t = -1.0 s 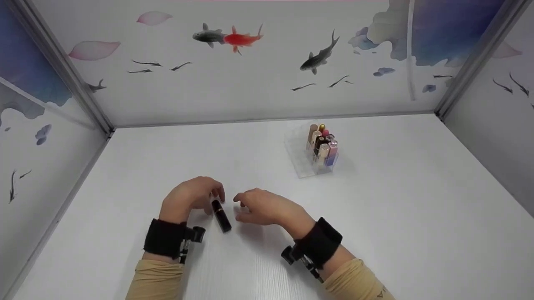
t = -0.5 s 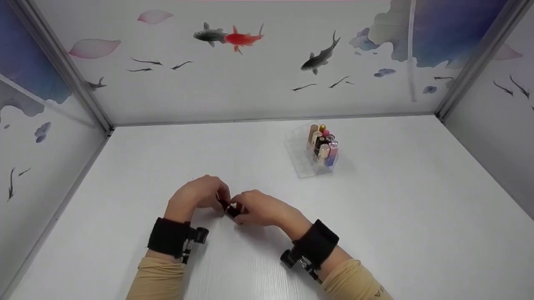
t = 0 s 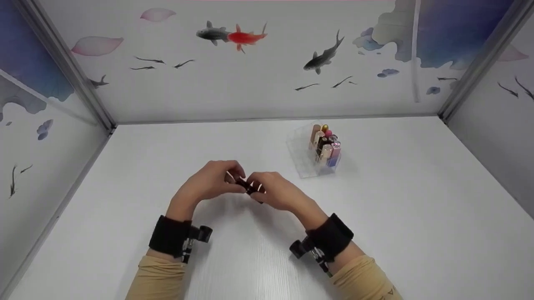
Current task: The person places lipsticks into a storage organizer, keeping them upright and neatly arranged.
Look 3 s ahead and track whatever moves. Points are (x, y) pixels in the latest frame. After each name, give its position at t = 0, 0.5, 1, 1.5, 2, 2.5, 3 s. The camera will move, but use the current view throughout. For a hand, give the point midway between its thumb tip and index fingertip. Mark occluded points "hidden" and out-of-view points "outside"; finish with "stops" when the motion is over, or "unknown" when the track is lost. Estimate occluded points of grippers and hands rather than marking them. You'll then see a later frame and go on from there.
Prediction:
black lipstick tube: (247, 185) (265, 159) (290, 136) (306, 121) (313, 115) (311, 120) (312, 124)
left hand: (249, 185) (262, 150) (290, 140) (303, 133) (310, 127) (310, 130) (312, 135)
right hand: (253, 192) (268, 158) (294, 133) (313, 118) (323, 112) (319, 117) (319, 123)

